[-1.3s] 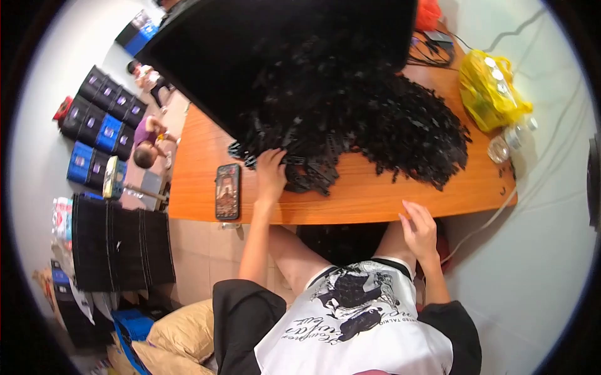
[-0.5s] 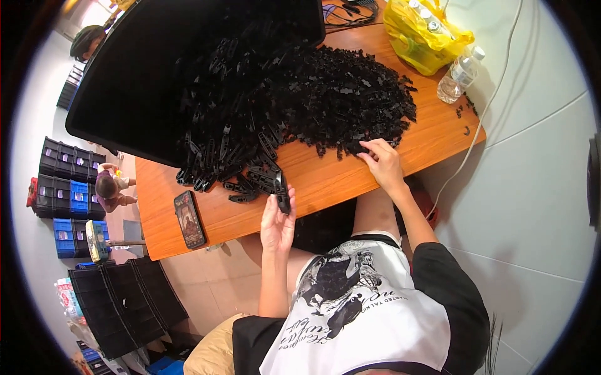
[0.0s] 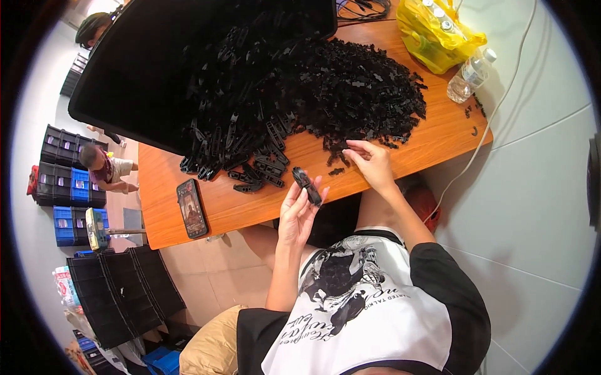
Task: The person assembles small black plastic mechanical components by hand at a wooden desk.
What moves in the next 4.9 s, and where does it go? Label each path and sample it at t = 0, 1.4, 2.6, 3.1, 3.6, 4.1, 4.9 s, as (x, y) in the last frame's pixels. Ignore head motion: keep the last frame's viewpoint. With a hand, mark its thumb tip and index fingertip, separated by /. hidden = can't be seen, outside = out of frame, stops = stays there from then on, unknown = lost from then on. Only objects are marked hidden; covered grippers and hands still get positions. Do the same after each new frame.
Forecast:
pack of small white bottles: (440, 16) (440, 16) (440, 16) (440, 16) (446, 20) (453, 23) (448, 26)
black oblong plastic housing: (307, 187) (296, 187) (294, 195) (282, 189) stops
left hand: (304, 192)/(305, 175) (298, 187)/(294, 175) (289, 193)/(289, 185) (283, 185)/(279, 179) stops
right hand: (347, 151)/(347, 143) (317, 201)/(318, 178) (384, 111)/(386, 100) (423, 61)/(423, 59) (431, 49)/(440, 35) (435, 56)/(459, 40) (413, 25)/(409, 18)

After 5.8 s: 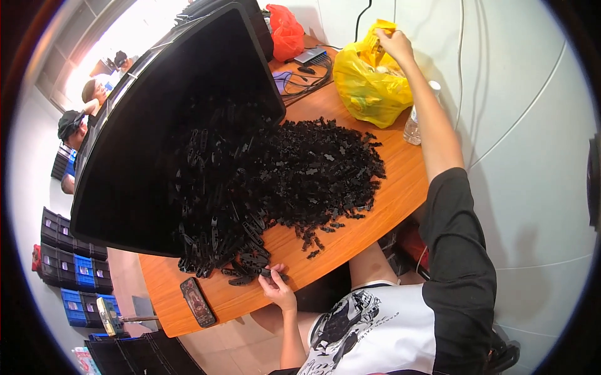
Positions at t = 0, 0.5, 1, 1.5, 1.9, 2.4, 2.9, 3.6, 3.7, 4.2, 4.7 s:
yellow plastic bag: (373, 79) (375, 81) (373, 81) (369, 95) stops
black oblong plastic housing: hidden hidden hidden hidden hidden (269, 278) (277, 277) (287, 276) (286, 276) (289, 276) (296, 279)
small black plastic insert: hidden hidden hidden hidden hidden (315, 255) (302, 264) (292, 278) (292, 278) (293, 277) hidden
right hand: (375, 35)/(384, 43) (379, 48)/(385, 52) (380, 56)/(392, 51) (348, 133)/(348, 124) (325, 255)/(325, 244) (319, 258)/(311, 254) (309, 267)/(305, 260) (300, 280)/(297, 278) (300, 281)/(297, 279) (298, 282)/(297, 277) (296, 283)/(283, 261)

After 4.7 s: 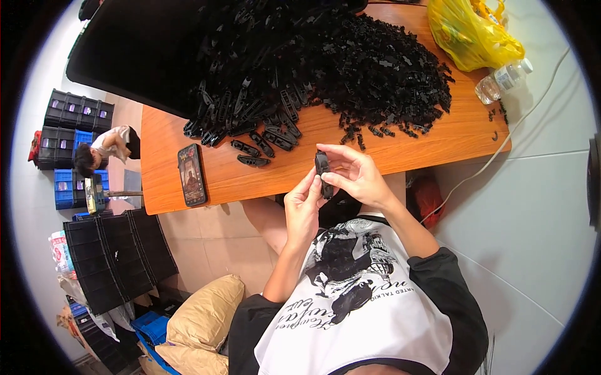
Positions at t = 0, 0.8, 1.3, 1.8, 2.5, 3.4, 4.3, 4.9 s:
black oblong plastic housing: (253, 161) (253, 161) (268, 174) (318, 177) (308, 179) (302, 185) hidden hidden
black oblong plastic housing: (245, 148) (245, 148) (245, 148) (245, 148) (245, 148) (245, 148) (261, 163) (307, 171)
small black plastic insert: hidden hidden (370, 139) (334, 163) (316, 177) hidden hidden hidden
left hand: (316, 180)/(318, 165) (284, 194)/(278, 184) (270, 179)/(265, 172) (306, 177)/(311, 170) (310, 181)/(306, 173) (303, 183)/(299, 179) (256, 171)/(250, 161) (301, 175)/(295, 162)
right hand: (324, 178)/(318, 146) (360, 150)/(368, 138) (360, 151)/(370, 140) (346, 172)/(344, 162) (328, 195)/(325, 179) (323, 201)/(321, 191) (368, 135)/(361, 123) (360, 136)/(355, 124)

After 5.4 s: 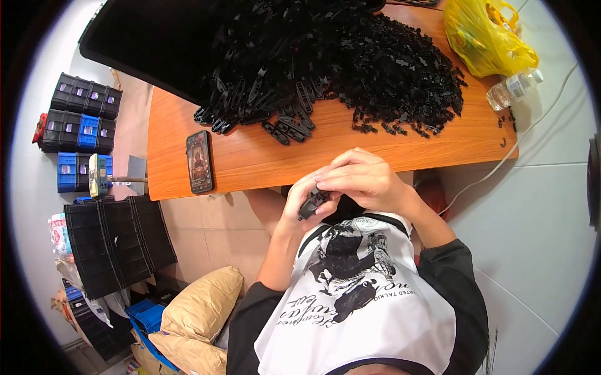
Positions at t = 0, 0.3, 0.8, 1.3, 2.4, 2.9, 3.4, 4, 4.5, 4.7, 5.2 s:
black oblong plastic housing: (314, 202) (314, 203) (314, 207) (331, 204) hidden hidden hidden hidden hidden hidden hidden
black oblong plastic housing: (290, 131) (290, 131) (290, 131) (290, 131) (290, 131) (311, 138) (337, 158) (331, 166) (321, 165) (329, 168) (329, 174)
small black plastic insert: hidden hidden hidden hidden hidden (371, 130) (350, 149) (337, 166) (329, 170) (329, 172) hidden
left hand: (315, 173)/(336, 171) (322, 179)/(336, 188) (322, 182)/(334, 193) (322, 173)/(334, 164) (335, 204)/(323, 179) (318, 149)/(304, 124) (337, 168)/(322, 139) (325, 173)/(316, 148) (320, 175)/(307, 150) (326, 180)/(316, 152) (333, 185)/(326, 162)
right hand: (339, 187)/(326, 179) (342, 195)/(328, 189) (341, 202)/(329, 194) (332, 219)/(325, 166) (364, 159)/(360, 146) (376, 135)/(377, 125) (362, 157)/(364, 151) (349, 174)/(350, 165) (342, 180)/(341, 171) (337, 183)/(346, 169) (335, 188)/(338, 174)

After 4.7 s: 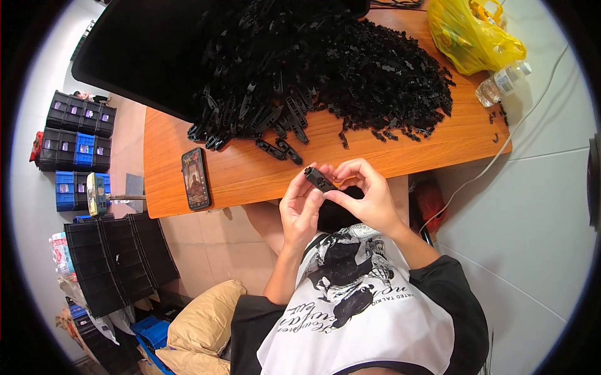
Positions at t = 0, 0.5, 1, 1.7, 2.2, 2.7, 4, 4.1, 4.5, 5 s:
black oblong plastic housing: (320, 181) (321, 186) (335, 211) hidden hidden hidden hidden hidden hidden hidden
black oblong plastic housing: (270, 149) (270, 149) (270, 149) (273, 160) (304, 183) (312, 210) (295, 180) (293, 180) (285, 180) (282, 185)
small black plastic insert: (344, 140) (344, 140) (344, 140) (331, 149) (307, 178) (321, 215) (300, 177) (296, 176) (287, 177) (281, 185)
left hand: (319, 192)/(308, 164) (327, 196)/(319, 173) (284, 185)/(274, 172) (276, 173)/(267, 162) (304, 191)/(296, 177) (307, 207)/(295, 186) (300, 186)/(287, 166) (297, 185)/(284, 166) (294, 187)/(278, 167) (291, 189)/(277, 170)
right hand: (330, 193)/(339, 180) (329, 199)/(332, 185) (340, 213)/(337, 203) (338, 152)/(338, 146) (314, 181)/(311, 170) (326, 204)/(323, 193) (317, 183)/(316, 175) (315, 184)/(313, 175) (310, 186)/(308, 175) (306, 189)/(302, 179)

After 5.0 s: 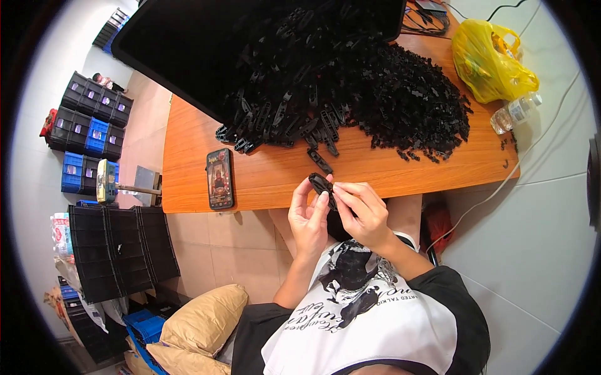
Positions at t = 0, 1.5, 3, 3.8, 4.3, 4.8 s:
black oblong plastic housing: (320, 161) (320, 161) (342, 200) (340, 202) (349, 200) (343, 205)
left hand: (323, 196)/(312, 177) (325, 174)/(306, 161) (342, 204)/(339, 187) (339, 210)/(333, 186) (350, 207)/(345, 195) (343, 210)/(340, 201)
right hand: (339, 198)/(338, 188) (366, 218)/(365, 208) (363, 205)/(364, 198) (355, 213)/(358, 205) (354, 210)/(358, 195) (350, 214)/(351, 201)

